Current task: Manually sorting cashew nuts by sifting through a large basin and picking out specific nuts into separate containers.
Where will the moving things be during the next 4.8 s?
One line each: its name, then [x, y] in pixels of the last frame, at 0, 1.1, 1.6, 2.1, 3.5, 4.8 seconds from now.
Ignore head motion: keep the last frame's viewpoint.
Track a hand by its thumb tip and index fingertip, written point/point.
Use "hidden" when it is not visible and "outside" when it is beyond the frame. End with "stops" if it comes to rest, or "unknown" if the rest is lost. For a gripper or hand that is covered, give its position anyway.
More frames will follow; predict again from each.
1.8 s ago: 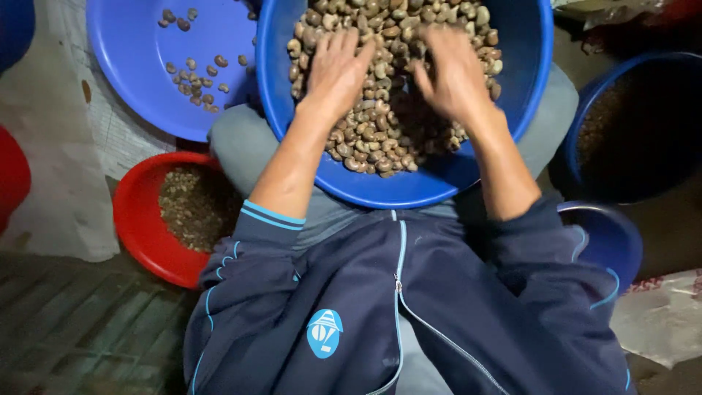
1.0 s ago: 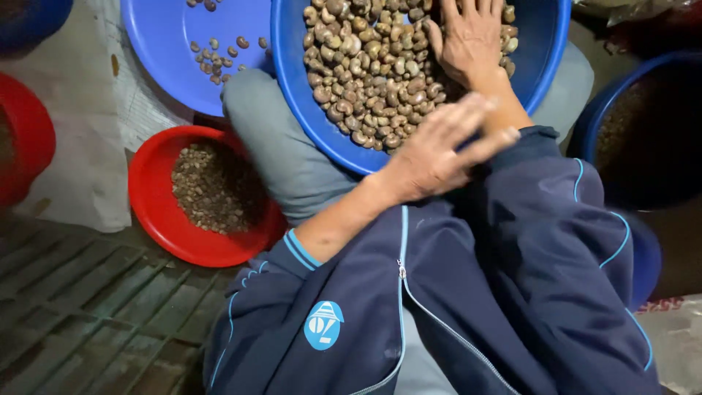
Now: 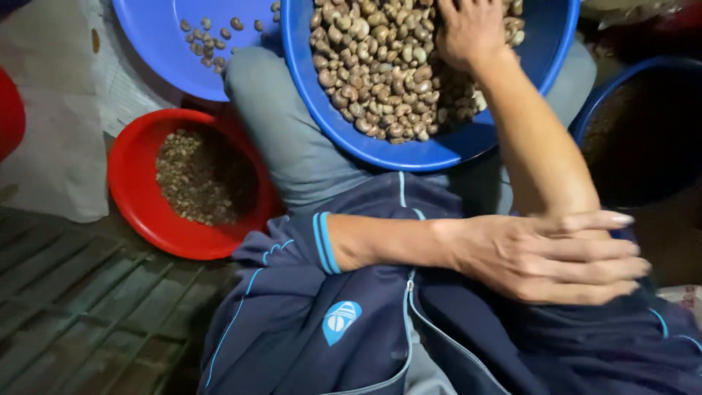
left hand: [593, 280]/[633, 277] outside outside [347, 23]/[362, 5] [374, 9]/[374, 16] [393, 37]/[389, 19]

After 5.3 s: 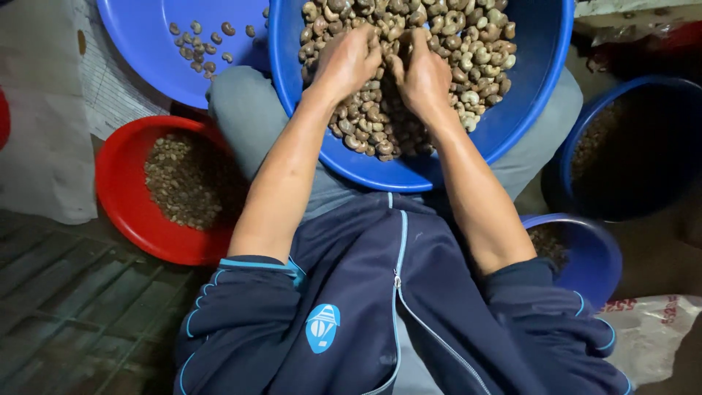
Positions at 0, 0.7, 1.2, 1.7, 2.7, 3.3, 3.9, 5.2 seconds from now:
handful of cashew nuts: hidden hidden [428, 63] [442, 67] [468, 74] [442, 69] [414, 63] [200, 30]
left hand: [372, 53]/[373, 41] [370, 22]/[373, 25] [362, 24]/[361, 22] [359, 5]/[359, 2] [397, 45]/[387, 78] [399, 51]/[393, 29] [414, 46]/[410, 42] [167, 7]/[196, 7]
right hand: [396, 56]/[411, 40] [385, 55]/[393, 43] [441, 31]/[422, 40] [382, 42]/[385, 20] [480, 36]/[471, 54] [419, 66]/[433, 51] [428, 42]/[419, 50] [465, 77]/[492, 41]

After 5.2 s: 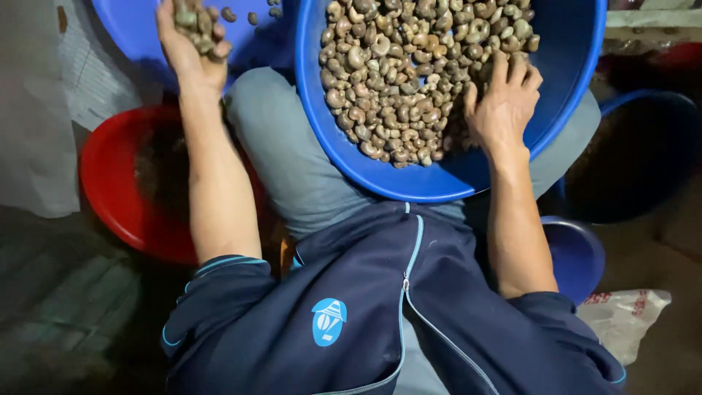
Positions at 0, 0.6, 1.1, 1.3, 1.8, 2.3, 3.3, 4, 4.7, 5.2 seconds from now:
left hand: [164, 2]/[196, 3] [136, 32]/[144, 24] [360, 9]/outside [407, 56]/[418, 54] [392, 72]/[404, 60] [415, 58]/[414, 64] [410, 22]/[428, 42] [384, 71]/[388, 77] [419, 41]/[415, 56] [412, 69]/[413, 59]
right hand: [471, 85]/[499, 51] [452, 96]/[466, 56] [436, 114]/[435, 92] [452, 115]/[453, 98] [442, 69]/[443, 53] [456, 65]/[459, 58] [430, 98]/[441, 80] [458, 68]/[460, 78] [434, 78]/[442, 72] [519, 56]/[494, 56]

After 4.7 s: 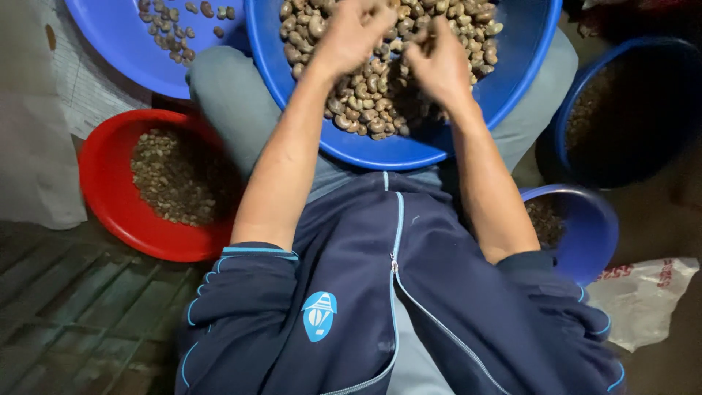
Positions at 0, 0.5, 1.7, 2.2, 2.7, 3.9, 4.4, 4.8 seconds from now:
handful of cashew nuts: hidden hidden hidden hidden [367, 20] hidden hidden [407, 39]
left hand: [392, 11]/[388, 28] [393, 43]/[393, 32] [373, 56]/[380, 48] [391, 31]/[390, 33] outside/[386, 9] [396, 31]/[394, 29] [434, 53]/[428, 30] [414, 10]/[429, 6]
right hand: [414, 50]/[421, 42] [496, 16]/[471, 20] [431, 43]/[435, 37] [413, 41]/[424, 30] [404, 39]/[417, 29] [429, 24]/[432, 27] [526, 5]/[508, 25] outside/[479, 4]

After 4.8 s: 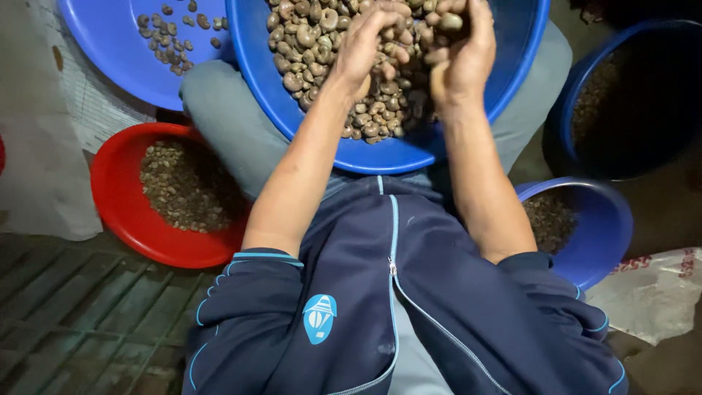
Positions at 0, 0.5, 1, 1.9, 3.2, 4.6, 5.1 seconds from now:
handful of cashew nuts: [391, 46] [365, 39] [136, 37] [177, 35] hidden hidden hidden
handful of cashew nuts: hidden hidden hidden hidden [309, 22] hidden [329, 47]
left hand: [392, 18]/[408, 13] outside/[372, 15] [76, 22]/outside [97, 42]/[105, 23] outside/[317, 6] [331, 48]/[320, 45] [326, 13]/[346, 23]
right hand: [479, 1]/[455, 8] [457, 7]/outside [374, 42]/outside [416, 93]/[416, 57] [397, 15]/outside [352, 64]/[359, 62] [446, 36]/[420, 34]

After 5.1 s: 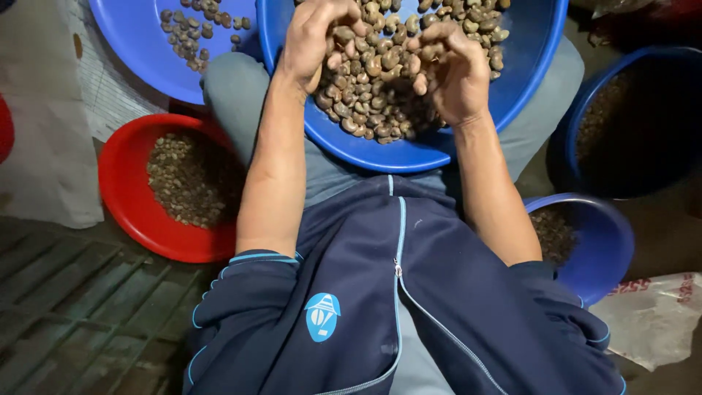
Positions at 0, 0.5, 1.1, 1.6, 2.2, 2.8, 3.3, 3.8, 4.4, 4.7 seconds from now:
handful of cashew nuts: [341, 39] hidden hidden [339, 29] hidden hidden [351, 28] hidden hidden hidden
handful of cashew nuts: [432, 59] hidden hidden hidden hidden hidden hidden [447, 44] [452, 58] hidden
left hand: [341, 6]/[359, 17] [327, 53]/[339, 67] [361, 55]/[355, 58] outside/[353, 24] [358, 47]/[361, 24] [381, 24]/[378, 32] outside/[360, 10] [354, 41]/[361, 13] [355, 48]/[358, 39] [370, 55]/[364, 41]
right hand: [456, 37]/[431, 33] [410, 49]/[415, 63] [400, 65]/[403, 69] [371, 70]/[371, 64] [405, 79]/[406, 75] [415, 69]/[424, 58] [386, 39]/[397, 19] [453, 12]/[434, 24] [457, 28]/[447, 30] [429, 39]/[424, 36]

